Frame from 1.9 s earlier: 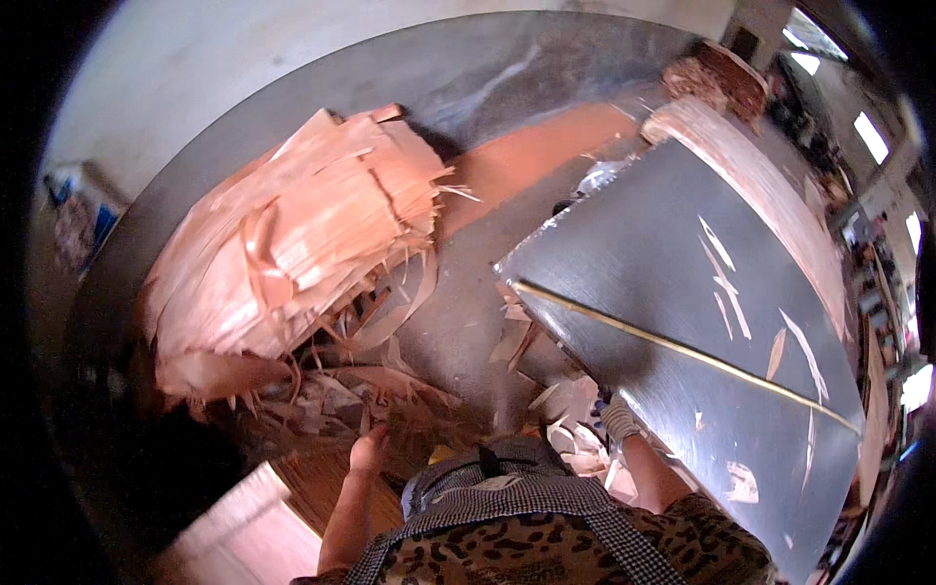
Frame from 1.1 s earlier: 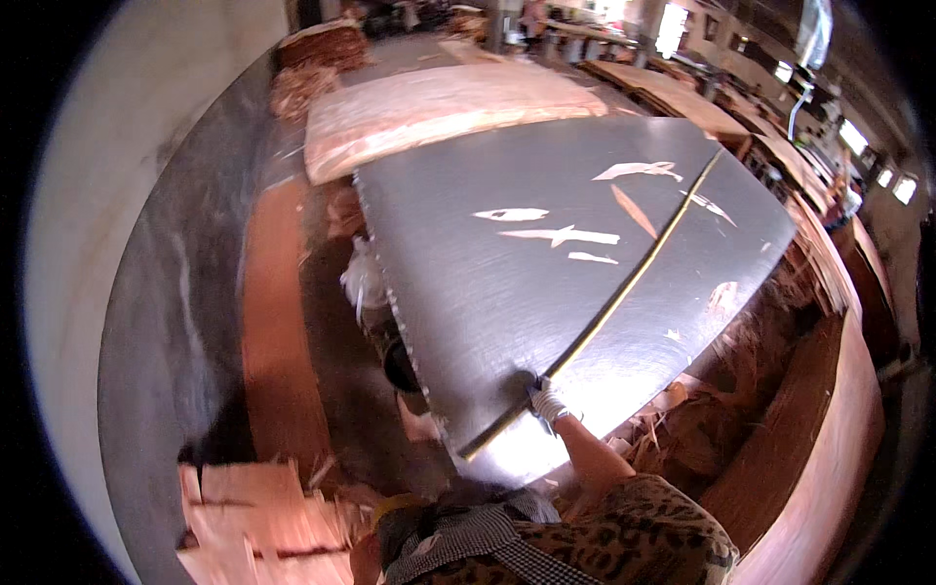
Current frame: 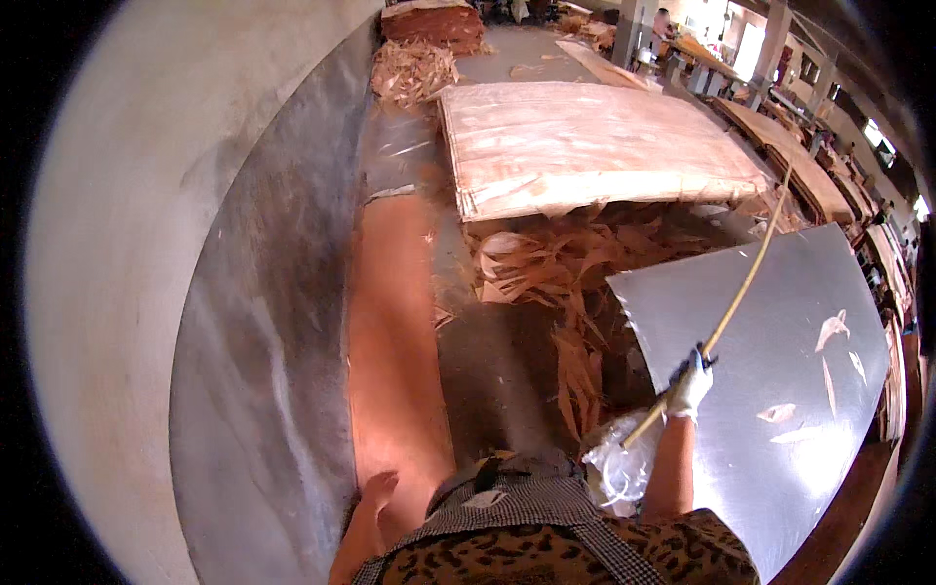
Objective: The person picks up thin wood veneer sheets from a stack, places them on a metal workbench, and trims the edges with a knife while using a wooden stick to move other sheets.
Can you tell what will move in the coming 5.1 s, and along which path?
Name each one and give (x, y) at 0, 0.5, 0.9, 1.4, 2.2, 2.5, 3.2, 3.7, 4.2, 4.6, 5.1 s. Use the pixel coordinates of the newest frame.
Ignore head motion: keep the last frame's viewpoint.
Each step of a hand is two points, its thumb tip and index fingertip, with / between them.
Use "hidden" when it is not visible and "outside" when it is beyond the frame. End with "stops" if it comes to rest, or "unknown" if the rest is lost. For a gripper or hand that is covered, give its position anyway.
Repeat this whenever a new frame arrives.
long bamboo stick: (746, 285) (595, 192) (576, 150) (525, 107) (521, 134) (536, 129) (519, 95) (507, 73) (438, 70) (438, 68) (439, 50)
small dark knife: hidden hidden (496, 210) (461, 155) (463, 214) (460, 158) (439, 162) (435, 107) (433, 94) (435, 89) (436, 73)
large torn veneer sheet: (592, 139) (592, 139) (592, 139) (592, 139) (521, 162) (524, 139) (529, 144) (512, 108) (498, 98) (495, 95) (496, 65)
left hand: (396, 479)/(394, 474) (326, 396)/(326, 402) (403, 159)/(407, 162) (437, 141)/(439, 145) (430, 151)/(434, 156) (467, 155)/(464, 158) (456, 108)/(455, 112) (451, 128)/(449, 134) (449, 116)/(452, 109) (450, 111)/(453, 108) (454, 80)/(456, 78)
right hand: (695, 349)/(696, 349) (538, 232)/(537, 237) (518, 185)/(520, 192) (470, 139)/(469, 144) (461, 211)/(465, 215) (461, 151)/(461, 153) (437, 160)/(441, 161) (455, 109)/(455, 113) (454, 97)/(452, 99) (454, 91)/(449, 92) (459, 70)/(456, 73)

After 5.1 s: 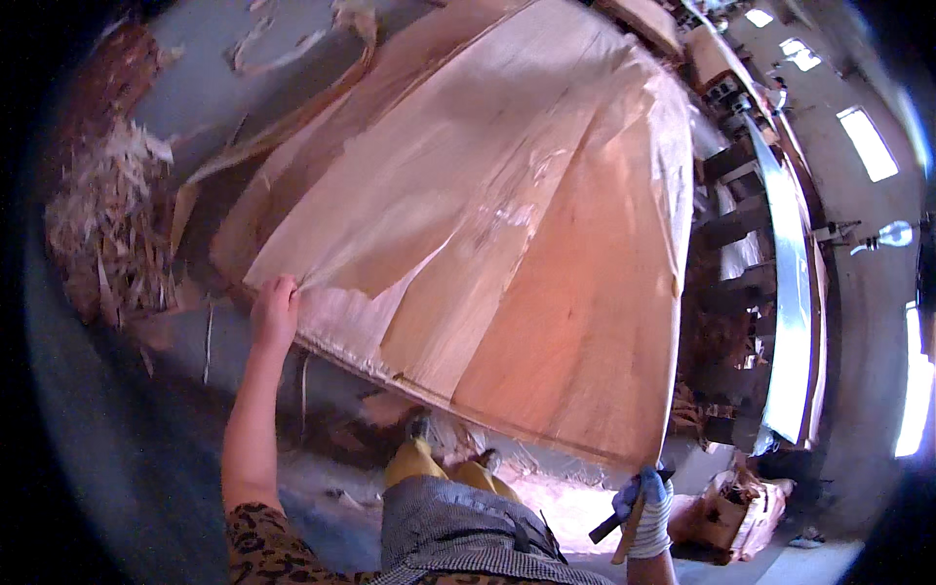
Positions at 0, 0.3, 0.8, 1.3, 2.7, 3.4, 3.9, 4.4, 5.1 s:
long bamboo stick: (626, 538) (632, 525) (682, 465) (730, 497) (796, 453) (748, 495) (764, 492) (786, 505) (797, 448)
small dark knife: (611, 524) (620, 522) (650, 524) (701, 539) (790, 465) hidden hidden (782, 520) hidden
large torn veneer sheet: (505, 234) (563, 217) (677, 294) (754, 366) (818, 397) (814, 429) (809, 441) (798, 425) (798, 417)
left hand: (292, 295)/(291, 284) (293, 295)/(293, 279) (443, 451)/(436, 450) (591, 480)/(587, 472) (818, 437)/(821, 437) (810, 480)/(811, 479) (780, 508)/(779, 506) (748, 429)/(723, 428) (744, 432)/(736, 434)
right hand: (648, 468)/(644, 475) (647, 471)/(644, 475) (664, 489)/(664, 491) (716, 513)/(714, 514) (792, 457)/(791, 459) (743, 503)/(742, 503) (760, 495)/(760, 496) (785, 508)/(784, 510) (775, 519)/(775, 517)

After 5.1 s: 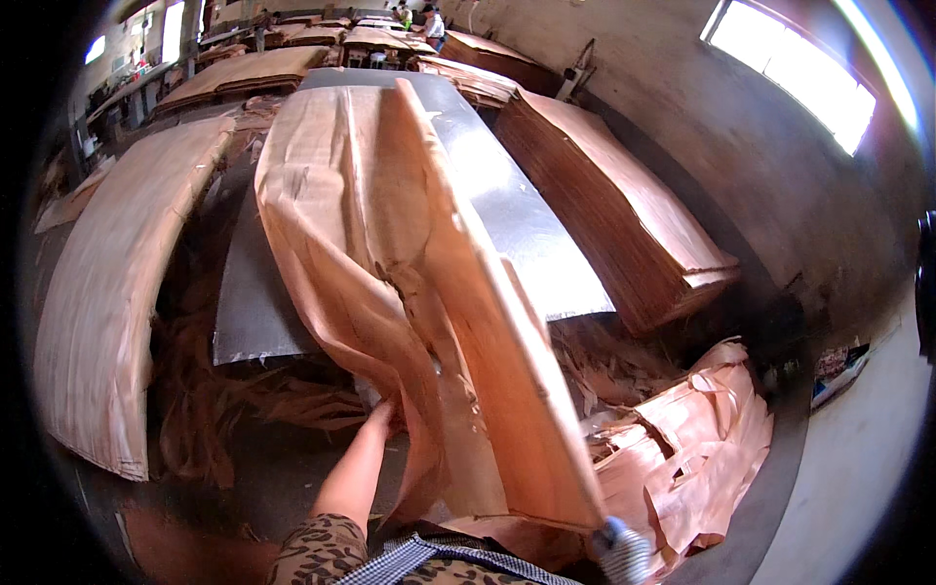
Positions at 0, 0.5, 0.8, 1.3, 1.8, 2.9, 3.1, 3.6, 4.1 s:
long bamboo stick: (519, 329) outside outside (485, 560) (421, 187) (469, 164) (558, 323) (551, 331) (532, 326)
large torn veneer sheet: (402, 278) (389, 316) (416, 319) (396, 281) (396, 200) (406, 182) (405, 178) (396, 191) (380, 194)
left hand: (390, 385)/(404, 394) (377, 410)/(388, 417) (388, 406)/(404, 411) (407, 397)/(426, 401) (426, 244)/(444, 251) (410, 303)/(369, 299) (392, 314)/(368, 309) (286, 357)/(271, 359) (269, 368)/(251, 352)
right hand: (602, 532)/(604, 523) (533, 504)/(537, 494) (498, 486)/(483, 491) (497, 562)/(495, 548) (482, 372)/(479, 368) (549, 319)/(553, 324) (562, 335)/(567, 338) (551, 335)/(560, 325) (527, 330)/(530, 327)

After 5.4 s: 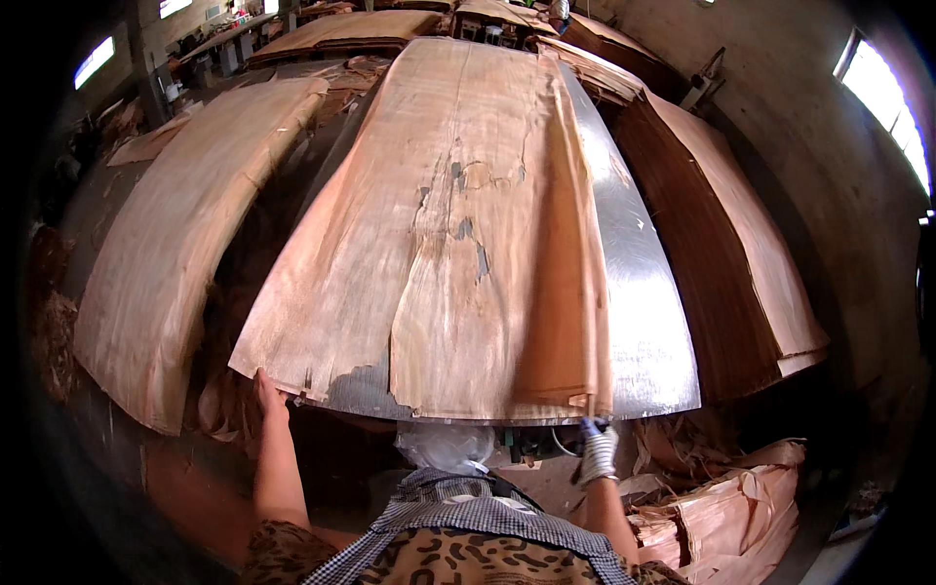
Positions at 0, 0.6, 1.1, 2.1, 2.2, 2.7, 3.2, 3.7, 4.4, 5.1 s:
long bamboo stick: (589, 402) (664, 416) (685, 421) (620, 219) (617, 218) (618, 222) (622, 226) (576, 239) (552, 253) (552, 253)
large torn veneer sheet: (461, 219) (481, 222) (510, 230) (505, 227) (502, 223) (494, 235) (495, 227) (503, 228) (692, 298) (692, 298)
left hand: (263, 367)/(269, 364) (300, 394)/(289, 387) (436, 409)/(428, 377) (404, 396)/(391, 393) (400, 397)/(391, 395) (396, 387)/(400, 393) (422, 387)/(414, 382) (412, 395)/(421, 407) (478, 462)/(476, 470) unknown
right hand: (583, 420)/(586, 425) (664, 446)/(667, 449) (680, 447)/(684, 453) (650, 408)/(665, 411) (650, 405)/(662, 408) (646, 401)/(656, 402) (647, 399)/(655, 400) (591, 438)/(595, 442) (543, 525)/(546, 524) outside

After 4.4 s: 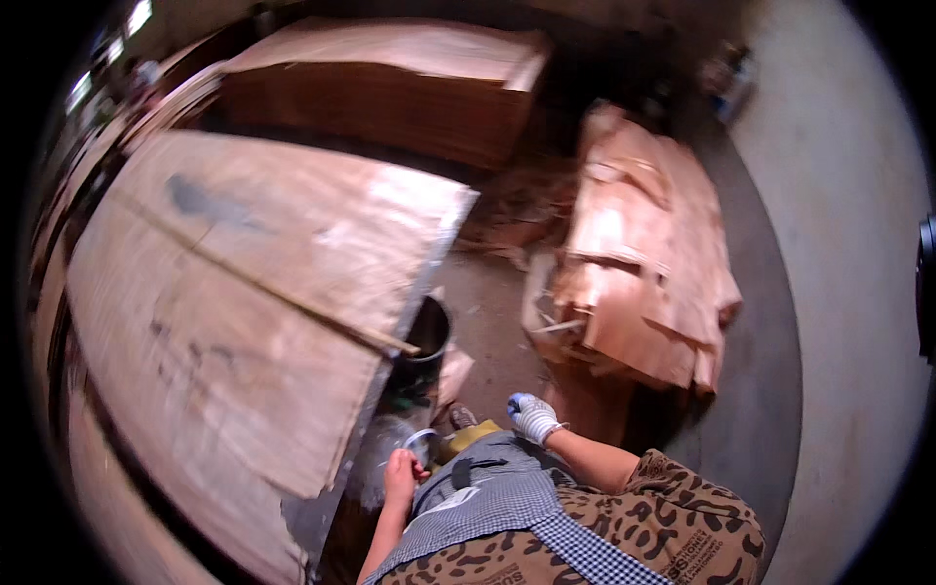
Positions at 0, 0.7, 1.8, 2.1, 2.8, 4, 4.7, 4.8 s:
small dark knife: hidden hidden (647, 284) (664, 294) hidden hidden hidden hidden
small pink veneer sheet: (622, 219) (622, 219) (622, 219) (635, 229) (662, 234) (659, 252) (639, 260) (643, 259)
left hand: (408, 452)/(416, 457) (784, 357)/(814, 328) (575, 225)/(576, 232) (597, 232)/(596, 239) (643, 236)/(641, 239) (637, 259)/(636, 263) (642, 326)/(638, 323) (640, 342)/(633, 339)
right hand: (512, 409)/(514, 405) (616, 398)/(615, 399) (624, 266)/(645, 256) (645, 272)/(653, 269) (704, 301)/(717, 299) (670, 329)/(677, 323) (647, 333)/(641, 303) (642, 339)/(631, 314)

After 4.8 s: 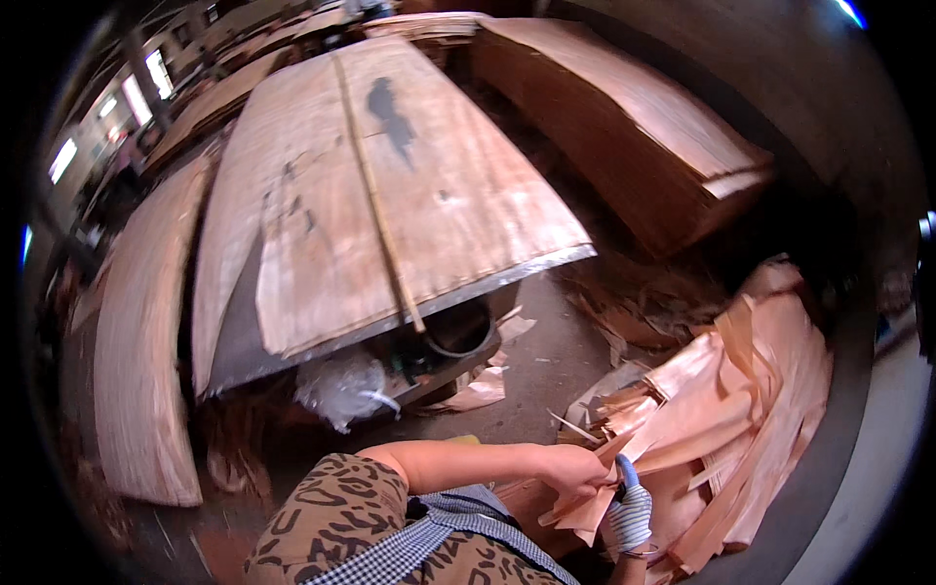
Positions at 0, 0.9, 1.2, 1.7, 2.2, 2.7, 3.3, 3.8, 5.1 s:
small dark knife: hidden (351, 273) (170, 170) (197, 317) (243, 416) (282, 474) (232, 297) (264, 292) (247, 320)
large torn veneer sheet: (366, 197) (304, 222) (313, 210) (322, 186) stops
small pink veneer sheet: (680, 417) (477, 252) (268, 175) (197, 261) (272, 257) (286, 257) (298, 202) (298, 208) (293, 235)
narrow curled veneer strip: (743, 348) hidden hidden (249, 256) (340, 313) (360, 458) (241, 472) stops
left hand: (596, 487)/(597, 481) (192, 397)/(193, 388) (218, 377)/(228, 364) (144, 255)/(160, 245) (179, 208)/(201, 211) (230, 209)/(234, 211) (250, 166)/(254, 169) (267, 168)/(270, 174) (270, 183)/(273, 188)
right hand: (612, 489)/(624, 459) (314, 190)/(350, 159) (155, 140)/(172, 141) (144, 255)/(147, 240) (258, 353)/(276, 359) (296, 477)/(313, 481) (246, 283)/(258, 289) (285, 278)/(285, 281) (252, 310)/(257, 313)

